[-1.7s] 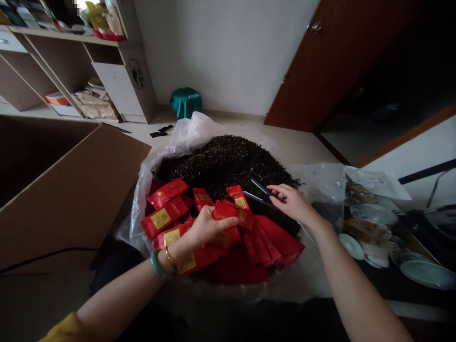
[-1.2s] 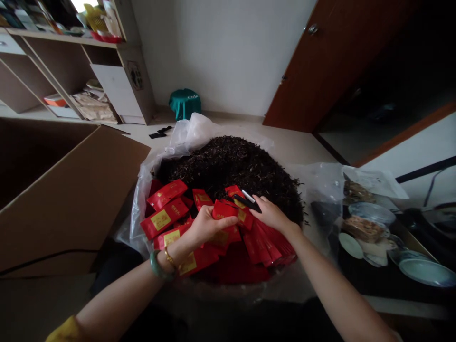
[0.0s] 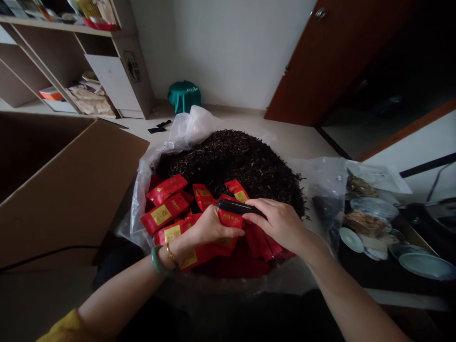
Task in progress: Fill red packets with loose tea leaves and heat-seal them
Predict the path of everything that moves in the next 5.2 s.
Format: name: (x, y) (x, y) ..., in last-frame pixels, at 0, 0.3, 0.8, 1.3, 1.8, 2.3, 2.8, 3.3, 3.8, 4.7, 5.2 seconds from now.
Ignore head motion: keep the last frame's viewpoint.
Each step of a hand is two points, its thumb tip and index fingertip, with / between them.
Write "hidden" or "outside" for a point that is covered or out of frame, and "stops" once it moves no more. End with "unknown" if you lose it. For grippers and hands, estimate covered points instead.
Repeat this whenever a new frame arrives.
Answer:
black handheld heat sealer: (242, 208) (241, 202) (244, 204) (242, 203) (265, 191) (270, 196) stops
red packet with gold label: (229, 228) (229, 221) (230, 222) (230, 225) (222, 224) (227, 227) (198, 214) (196, 200) (177, 208) stops
red packet with gold label: hidden hidden hidden hidden hidden hidden hidden hidden (256, 225) (236, 213) (239, 208)
left hand: (247, 233)/(246, 214) (245, 232)/(240, 223) (246, 232)/(240, 224) (245, 220)/(234, 222) (234, 205)/(230, 207) (232, 199)/(230, 215) (213, 188)/(210, 198) (196, 187)/(193, 186) (212, 190)/(213, 192) (243, 216)/(233, 224) (236, 216)/(235, 217)
right hand: (243, 213)/(242, 206) (244, 209)/(243, 204) (245, 213)/(241, 201) (245, 210)/(240, 205) (262, 195)/(263, 187) (244, 201)/(241, 200) (256, 201)/(253, 202) (255, 229)/(255, 216) (260, 223)/(252, 213) (249, 205)/(243, 188) (249, 211)/(256, 222)

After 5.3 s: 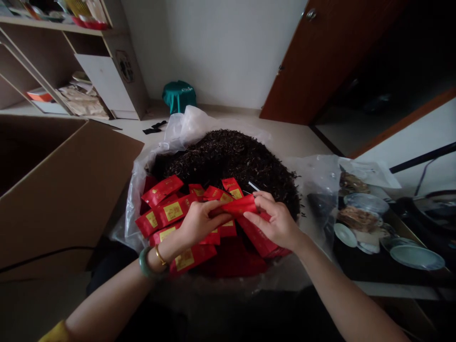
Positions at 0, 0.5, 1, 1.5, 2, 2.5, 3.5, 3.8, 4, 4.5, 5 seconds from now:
red packet with gold label: (236, 207) (235, 208) (232, 209) (227, 213) (227, 214) (226, 212) (219, 207) (212, 196) (210, 194) (206, 191) (207, 184)
left hand: (230, 216)/(229, 214) (229, 218)/(231, 201) (229, 219)/(231, 198) (229, 219)/(239, 202) (232, 224)/(239, 202) (231, 222)/(232, 200) (224, 212)/(225, 195) (215, 202)/(213, 184) (215, 200)/(210, 183) (215, 196)/(207, 180) (213, 190)/(203, 174)
right hand: (244, 212)/(251, 219) (235, 217)/(229, 210) (233, 215)/(222, 211) (239, 216)/(222, 210) (244, 216)/(222, 210) (244, 209)/(219, 206) (253, 203)/(236, 202) (225, 172)/(223, 156) (214, 175)/(207, 155) (212, 169)/(205, 160) (223, 162)/(223, 153)

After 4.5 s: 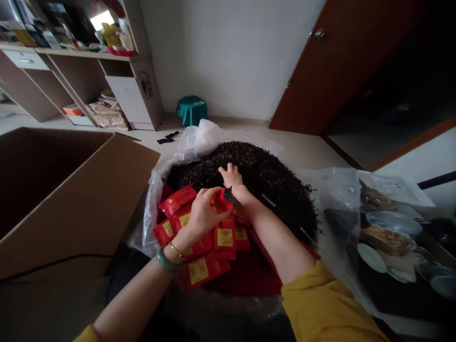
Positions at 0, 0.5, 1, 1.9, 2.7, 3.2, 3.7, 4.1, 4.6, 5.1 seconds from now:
red packet with gold label: (222, 202) (222, 195) (221, 195) (221, 195) (222, 198) (222, 192) (224, 193) (222, 194) stops
pinch of dark tea leaves: hidden (248, 170) (235, 179) hidden hidden hidden hidden hidden hidden hidden
left hand: (231, 208)/(223, 191) (228, 201)/(218, 185) (228, 201)/(220, 185) (229, 202)/(221, 186) (222, 203)/(225, 192) (224, 200)/(218, 185) (222, 199)/(220, 186) stops
right hand: (225, 179)/(218, 170) (238, 174)/(238, 165) (231, 186)/(228, 178) (227, 188)/(216, 184) (221, 208)/(211, 179) (228, 190)/(227, 182) (222, 192)/(224, 196) (239, 171)/(232, 172) (225, 194)/(222, 179) (233, 182)/(232, 177)

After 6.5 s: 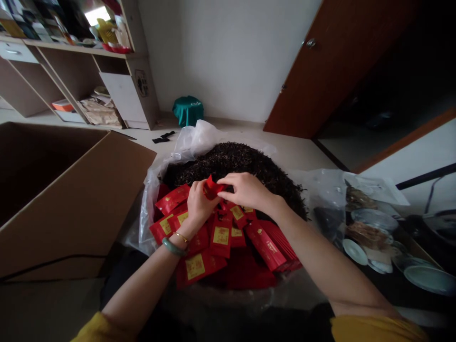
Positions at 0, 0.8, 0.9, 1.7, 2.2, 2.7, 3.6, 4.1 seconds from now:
red packet with gold label: (212, 189) (212, 192) (213, 192) (217, 197) (228, 209) (240, 228) (246, 240) (248, 233)
left hand: (216, 195)/(210, 182) (218, 197)/(211, 187) (219, 196)/(212, 187) (225, 201)/(214, 187) (232, 199)/(230, 200) (249, 232)/(244, 214) (250, 246)/(237, 241) (246, 229)/(238, 210)
right hand: (219, 191)/(216, 187) (222, 187)/(216, 185) (222, 186)/(213, 178) (221, 197)/(222, 197) (235, 204)/(235, 193) (250, 227)/(250, 228) (252, 241)/(260, 246) (256, 230)/(258, 230)

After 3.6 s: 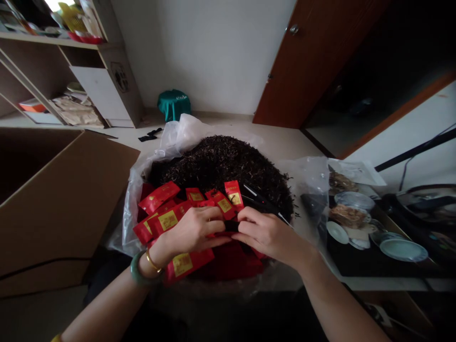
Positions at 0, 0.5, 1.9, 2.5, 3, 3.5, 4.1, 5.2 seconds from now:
black handheld heat sealer: (260, 199) (260, 199) (260, 199) (260, 199) (256, 195) (254, 194) (238, 220) (241, 192)
red packet with gold label: (228, 233) (229, 225) (225, 229) (227, 234) (220, 225) (219, 226) (224, 234) (224, 206)
left hand: (232, 238)/(219, 235) (227, 222)/(219, 204) (238, 234)/(230, 236) (239, 235)/(230, 235) (234, 224)/(226, 225) (233, 225)/(225, 227) (238, 234)/(235, 232) (229, 215)/(225, 207)
right hand: (234, 233)/(243, 237) (236, 221)/(238, 221) (227, 217)/(230, 221) (246, 201)/(242, 196) (258, 202)/(258, 194) (256, 205)/(253, 188) (241, 227)/(233, 217) (240, 200)/(236, 192)

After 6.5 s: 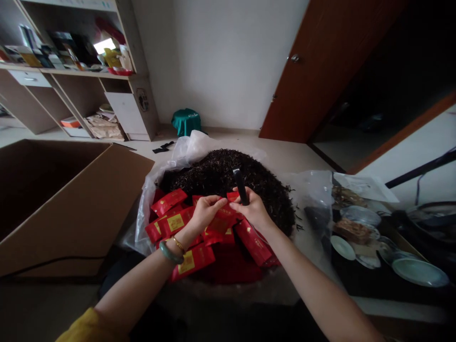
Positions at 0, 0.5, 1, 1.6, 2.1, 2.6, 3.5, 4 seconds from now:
black handheld heat sealer: (242, 188) (242, 185) (254, 198) (259, 199) stops
red packet with gold label: (222, 219) (219, 218) (197, 211) stops
red packet with gold label: hidden hidden hidden hidden hidden (251, 239) (252, 211) (243, 222)
left hand: (230, 199)/(225, 208) (224, 196)/(222, 201) (203, 190)/(204, 194) (197, 192)/(198, 186) (200, 195)/(202, 190) (209, 197)/(211, 193) (234, 217)/(236, 212) (245, 250)/(243, 231)
right hand: (229, 203)/(235, 196) (233, 199)/(237, 187) (251, 204)/(259, 194) (252, 234)/(249, 222) (249, 245)/(244, 223) (252, 235)/(247, 234) (257, 217)/(259, 220) (246, 215)/(242, 213)

